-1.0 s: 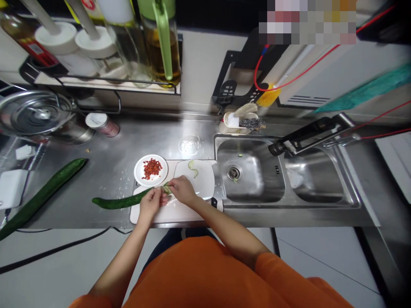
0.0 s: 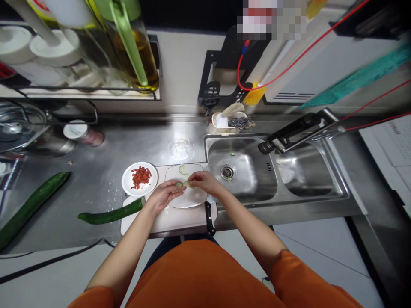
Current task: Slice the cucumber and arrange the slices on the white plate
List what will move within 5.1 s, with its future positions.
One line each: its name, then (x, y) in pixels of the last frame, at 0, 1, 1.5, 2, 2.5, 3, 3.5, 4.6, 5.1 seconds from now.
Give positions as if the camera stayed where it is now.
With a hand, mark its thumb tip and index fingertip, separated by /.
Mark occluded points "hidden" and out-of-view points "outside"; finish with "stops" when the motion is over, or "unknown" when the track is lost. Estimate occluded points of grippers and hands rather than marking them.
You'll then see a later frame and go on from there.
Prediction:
thin cucumber slice: (183, 185) (183, 173) stops
thin cucumber slice: hidden hidden hidden hidden hidden (160, 195) (160, 194) (160, 195) (184, 187)
left hand: (179, 187)/(179, 183) (179, 177)/(175, 171) (180, 176)/(176, 172) (180, 176)/(177, 171) (180, 176)/(177, 171) (156, 199)/(153, 194) (160, 198)/(156, 194) (156, 197)/(156, 195) (178, 190)/(181, 188)
right hand: (189, 183)/(188, 182) (190, 169)/(189, 170) (190, 169)/(188, 170) (190, 169)/(188, 168) (192, 173)/(188, 172) (192, 194)/(188, 194) (185, 201)/(181, 202) (166, 192)/(164, 193) (190, 184)/(189, 184)

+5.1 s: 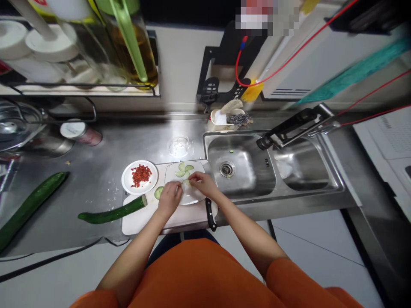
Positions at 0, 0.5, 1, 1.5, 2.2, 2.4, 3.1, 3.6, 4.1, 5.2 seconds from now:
thin cucumber slice: (185, 184) (197, 181) stops
thin cucumber slice: (159, 192) (159, 192) (159, 192) (159, 192) (159, 192) (160, 192) (161, 192) (161, 192) (173, 191) (199, 180)
left hand: (179, 187)/(182, 185) (196, 188)/(198, 186) (194, 193)/(197, 186) (197, 193)/(198, 185) (189, 194)/(191, 186) (163, 194)/(164, 186) (158, 195)/(157, 192) (156, 196)/(157, 195) (166, 192)/(168, 188) (193, 177)/(195, 175)
right hand: (190, 181)/(189, 181) (202, 177)/(200, 179) (203, 183)/(201, 180) (204, 188)/(202, 178) (205, 188)/(203, 181) (202, 193)/(200, 193) (187, 202)/(185, 203) (165, 192)/(162, 189) (177, 190)/(176, 191) (205, 182)/(203, 183)

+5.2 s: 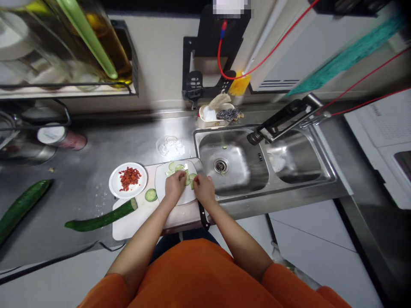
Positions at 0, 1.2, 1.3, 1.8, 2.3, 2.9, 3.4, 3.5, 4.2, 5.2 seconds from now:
left hand: (184, 177)/(186, 174) (184, 176)/(186, 172) (184, 177)/(187, 173) (185, 180)/(187, 173) (186, 179)/(187, 173) (186, 178)/(188, 174) (186, 179)/(189, 174) (186, 179)/(188, 175) (186, 179)/(188, 175) (150, 198)/(148, 195)
right hand: (196, 181)/(194, 182) (193, 185)/(195, 182) (193, 184)/(195, 182) (193, 182)/(195, 181) (195, 180)/(196, 181) (194, 181)/(193, 175) (192, 180)/(190, 175) (192, 181)/(190, 176) (195, 184)/(194, 181) (182, 207)/(181, 207)

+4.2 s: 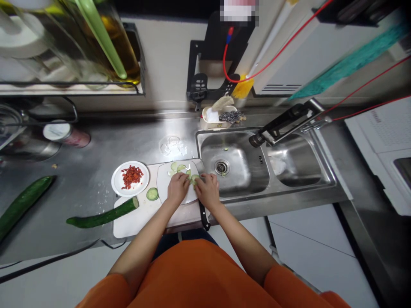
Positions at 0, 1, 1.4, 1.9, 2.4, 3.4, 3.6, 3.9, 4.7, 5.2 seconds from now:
thin cucumber slice: (193, 178) (185, 185) stops
thin cucumber slice: (152, 194) (152, 194) (152, 193) (150, 195) (171, 193) (175, 193) (176, 194) (176, 194) (175, 197) (175, 198)
left hand: (188, 179)/(189, 176) (151, 197)/(149, 194) (148, 198)/(148, 197) (147, 199)/(148, 198) (167, 190)/(166, 186) (174, 192)/(177, 190) (175, 193)/(178, 190) (175, 193)/(178, 190) (174, 193)/(178, 190) (149, 197)/(147, 194)
right hand: (196, 184)/(195, 181) (183, 206)/(182, 207) (177, 208)/(174, 206) (158, 194)/(155, 194) (178, 192)/(175, 192) (180, 204)/(178, 200) (182, 206)/(178, 201) (183, 205)/(180, 201) (184, 203)/(180, 200) (184, 202)/(184, 203)

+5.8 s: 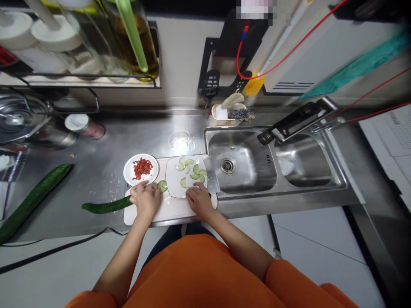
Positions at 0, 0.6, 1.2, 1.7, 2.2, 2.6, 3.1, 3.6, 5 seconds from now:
thin cucumber slice: (162, 186) (162, 186) (178, 180) (183, 185) (184, 186) (184, 187) (185, 187) (186, 188) (181, 190)
left hand: (157, 188)/(155, 188) (161, 190)/(159, 187) (176, 183)/(174, 177) (178, 189)/(177, 185) (179, 190)/(179, 187) (179, 191)/(180, 188) (180, 192)/(182, 189) (180, 193)/(182, 190) (157, 190)/(155, 190)
right hand: (188, 194)/(185, 194) (167, 184)/(165, 185) (184, 181)/(181, 182) (190, 183)/(189, 183) (190, 181)/(189, 183) (189, 180)/(189, 182) (190, 182)/(190, 184) (191, 186)/(190, 188) (178, 201)/(175, 200)

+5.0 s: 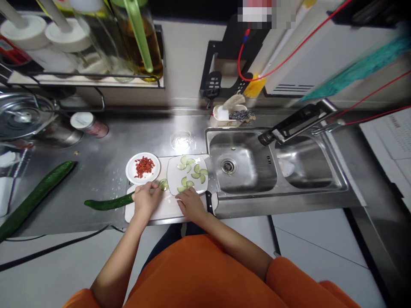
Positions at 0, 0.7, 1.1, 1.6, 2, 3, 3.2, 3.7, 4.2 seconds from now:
thin cucumber slice: (163, 184) (171, 183) (172, 179) (173, 176) stops
left hand: (158, 188)/(157, 188) (163, 180)/(164, 182) (169, 180)/(167, 176) (168, 177)/(167, 175) (168, 177)/(167, 174) (169, 178)/(168, 175) (169, 178)/(167, 175) (162, 187)/(160, 186) (161, 187)/(160, 187)
right hand: (179, 200)/(176, 198) (175, 180)/(173, 183) (177, 176)/(175, 178) (179, 170)/(179, 174) (180, 170)/(180, 171) (182, 180)/(180, 176) (182, 181)/(180, 176) (186, 187)/(184, 185) (182, 194)/(180, 193)

